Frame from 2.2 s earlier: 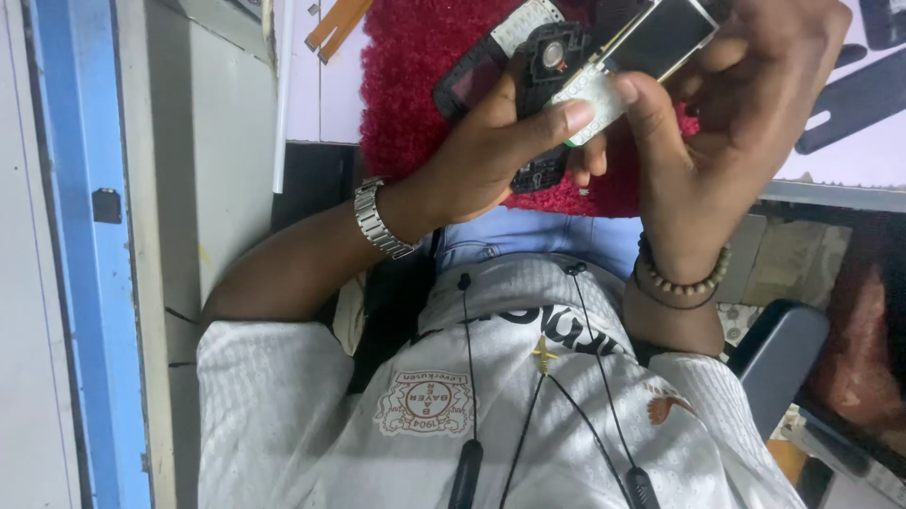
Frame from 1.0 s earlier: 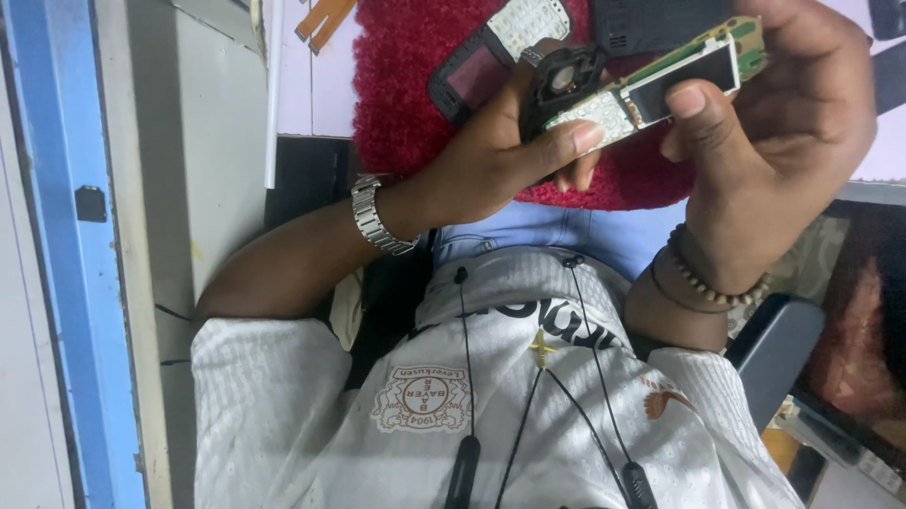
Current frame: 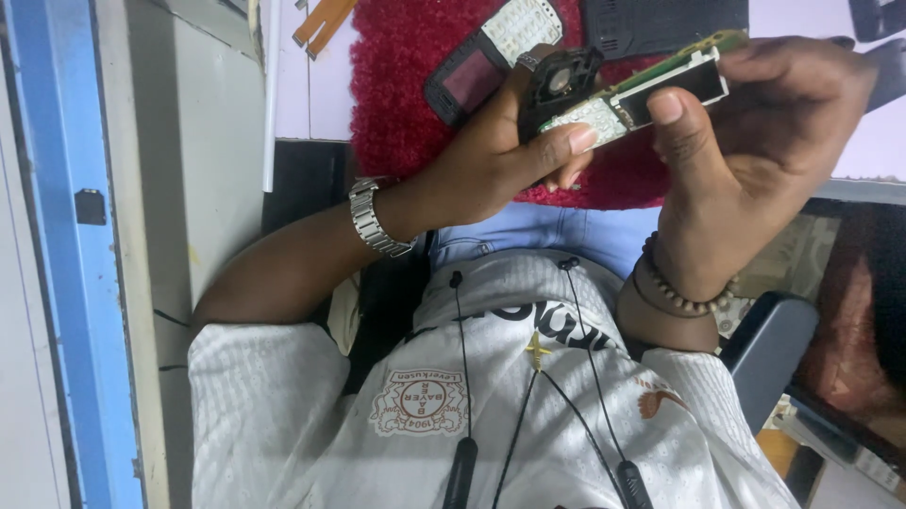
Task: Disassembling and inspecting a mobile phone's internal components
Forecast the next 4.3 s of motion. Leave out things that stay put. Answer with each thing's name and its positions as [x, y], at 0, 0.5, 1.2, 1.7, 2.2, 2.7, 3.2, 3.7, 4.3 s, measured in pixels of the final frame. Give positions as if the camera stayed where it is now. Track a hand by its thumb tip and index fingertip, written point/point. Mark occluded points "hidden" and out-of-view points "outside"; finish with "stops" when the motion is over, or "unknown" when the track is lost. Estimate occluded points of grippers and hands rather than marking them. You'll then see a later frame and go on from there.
green circuit board with screen: [640, 93] [645, 87] [655, 104] [650, 117] [651, 120] [688, 115] [628, 85] [617, 81] [612, 83]
black inner phone frame with speaker: [555, 93] [554, 90] [556, 106] [563, 120] [564, 122] [535, 87] [541, 109] [531, 106] [526, 103]
left hand: [588, 135]/[585, 110] [587, 133]/[593, 104] [584, 148]/[592, 103] [589, 161]/[601, 106] [587, 165]/[595, 101] [563, 90]/[590, 52] [583, 143]/[617, 116] [578, 134]/[594, 102] [576, 126]/[580, 114]
right hand: [665, 89]/[749, 71] [686, 85]/[754, 71] [703, 149]/[758, 129] [704, 111]/[748, 100] [696, 108]/[733, 70] [635, 206]/[640, 224] [590, 154]/[583, 175] [585, 153]/[587, 155] [591, 161]/[586, 160]

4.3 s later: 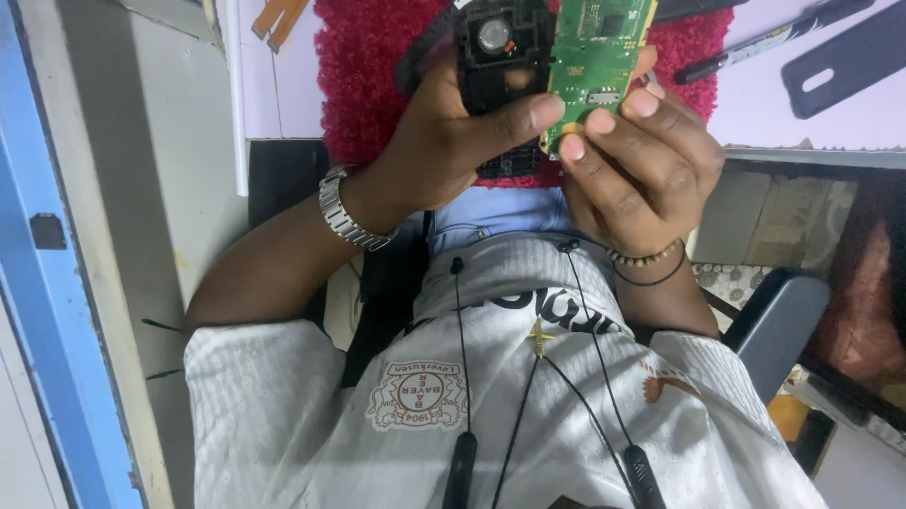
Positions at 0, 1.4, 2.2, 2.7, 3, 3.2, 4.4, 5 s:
green circuit board with screen: [597, 54] [594, 60] [602, 60] [609, 72] [627, 70] [613, 65] [623, 78] [574, 91]
black inner phone frame with speaker: [504, 82] [501, 84] [507, 86] [532, 91] [547, 100] [541, 99] [528, 78] [498, 83]
left hand: [559, 105]/[564, 91] [544, 105]/[559, 78] [559, 122]/[575, 66] [564, 125]/[563, 58] [580, 131]/[587, 56] [573, 127]/[578, 44] [562, 99]/[574, 36] [559, 108]/[565, 99]
right hand: [579, 142]/[572, 142] [579, 156]/[587, 151] [585, 134]/[594, 136] [544, 169]/[680, 65] [557, 166]/[718, 40] [566, 164]/[712, 41] [629, 129]/[684, 66] [606, 108]/[625, 104]

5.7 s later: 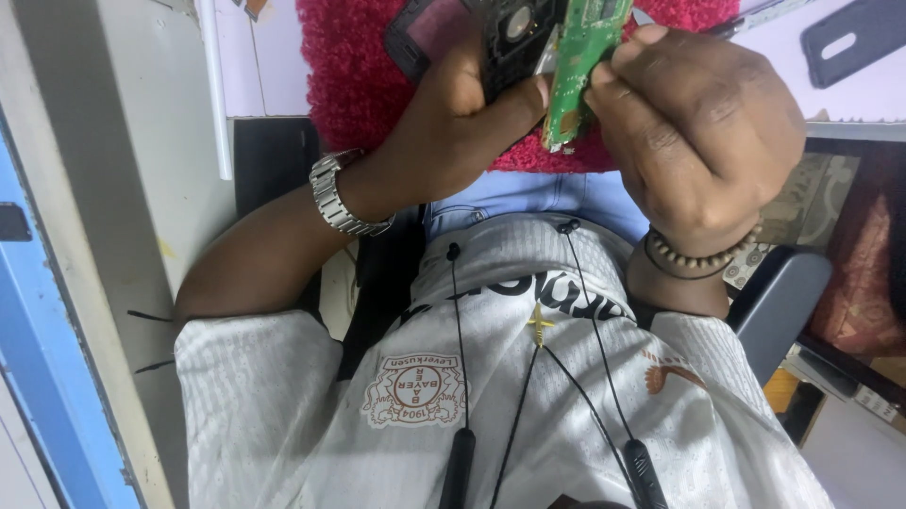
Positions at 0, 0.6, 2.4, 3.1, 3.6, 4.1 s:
green circuit board with screen: [583, 54] [581, 57] [659, 52] [589, 44] [565, 86] [569, 93]
black inner phone frame with speaker: [515, 49] [519, 46] hidden outside stops
left hand: [554, 80]/[553, 77] [551, 80]/[538, 86] outside [604, 62]/outside [493, 88]/[582, 48] [601, 121]/outside
right hand: [594, 76]/[599, 72] [599, 67]/[603, 79] [629, 147]/[639, 115] [590, 126]/[586, 115] unknown

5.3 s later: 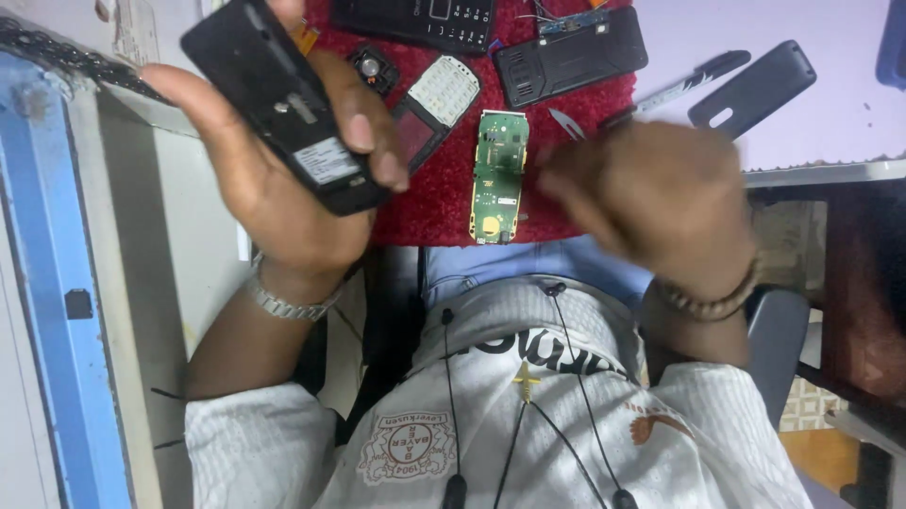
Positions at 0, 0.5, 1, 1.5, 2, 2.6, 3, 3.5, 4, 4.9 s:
black phone with open battery bay: [287, 106] [424, 121] [438, 110] [444, 118] [449, 116] stops
black screwdriver: hidden hidden [616, 122] [575, 161] [563, 156] [558, 154] [568, 149] stops
left hand: [161, 97]/[318, 14] [349, 88]/[458, 40] [370, 84]/[474, 36] [378, 85]/[479, 44] [389, 90]/[481, 49] [384, 84]/[485, 67] [388, 82]/[485, 74] [388, 81]/[484, 45] stops

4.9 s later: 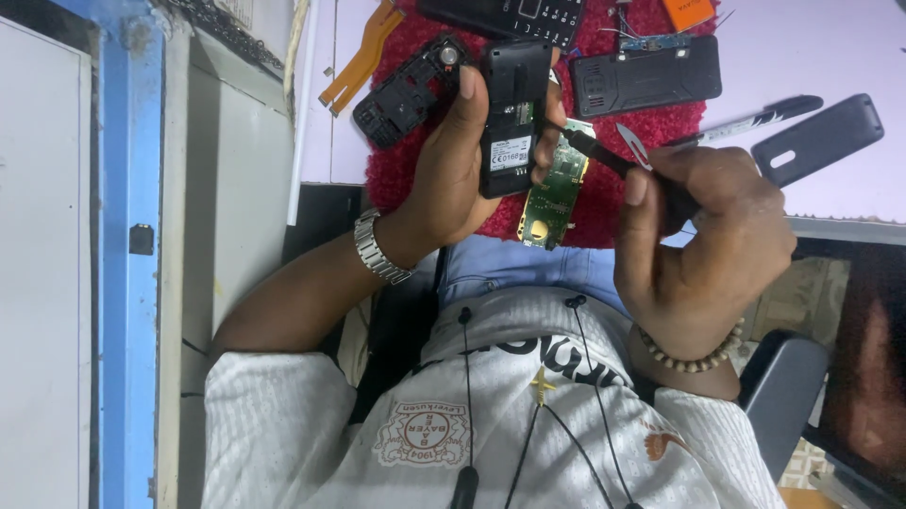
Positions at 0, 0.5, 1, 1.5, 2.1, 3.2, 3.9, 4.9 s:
black screwdriver: [623, 167] [625, 181] [630, 177] [590, 196] [571, 186] [600, 183] [603, 179] [710, 198]
left hand: [465, 81]/[558, 60] [473, 84]/[559, 70] [470, 85]/[560, 63] [474, 84]/[564, 104] [481, 93]/[552, 98] [475, 78]/[549, 58] [477, 79]/[553, 68] [490, 90]/[552, 91]
right hand: [640, 172]/[645, 171] [617, 194]/[631, 176] [650, 187]/[649, 192] [611, 213]/[619, 212] [580, 201]/[586, 196] [585, 197]/[596, 173] [610, 191]/[617, 166] [842, 301]/[811, 270]

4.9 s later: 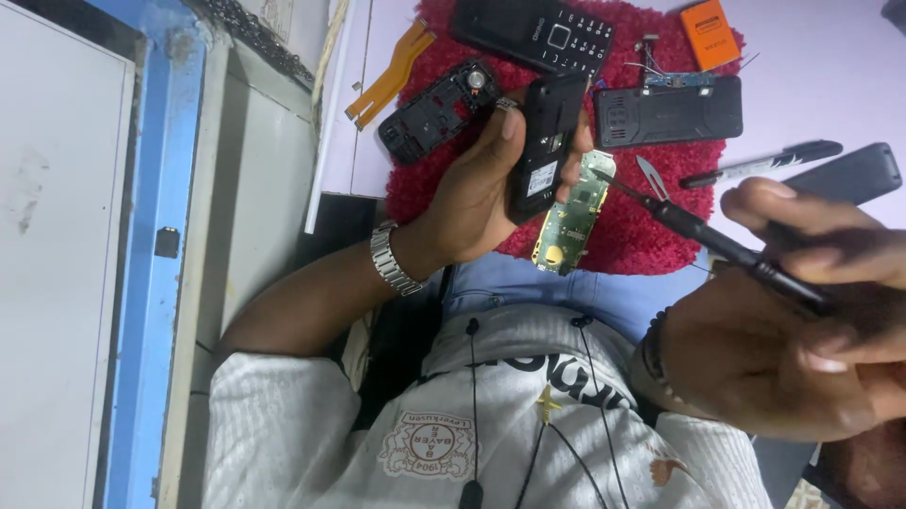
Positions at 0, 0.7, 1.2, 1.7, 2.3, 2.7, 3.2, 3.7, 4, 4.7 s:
black phone with open battery bay: [546, 147] [555, 126] [535, 146] [513, 136] [531, 149] [533, 149] [586, 113] [590, 132] [812, 126] [840, 146]
black screwdriver: [729, 247] [606, 182] [689, 152] hidden hidden hidden hidden hidden [759, 278] [804, 289]
left hand: [517, 120]/[577, 124] [523, 138]/[560, 97] [498, 117]/[567, 100] [460, 98]/[552, 74] [472, 110]/[579, 102] [471, 110]/[572, 97] [439, 79]/[532, 40] [457, 67]/[551, 23] [515, 97]/[539, 44] [665, 16]/[703, 36]
right hand: [856, 364]/[826, 328] [536, 180]/[552, 177] [625, 147]/[632, 148] [609, 133]/[611, 134] [624, 165]/[620, 158] [585, 173]/[585, 160] [577, 180]/[625, 167] [613, 179]/[663, 155] [891, 199]/[870, 177] outside/[903, 193]

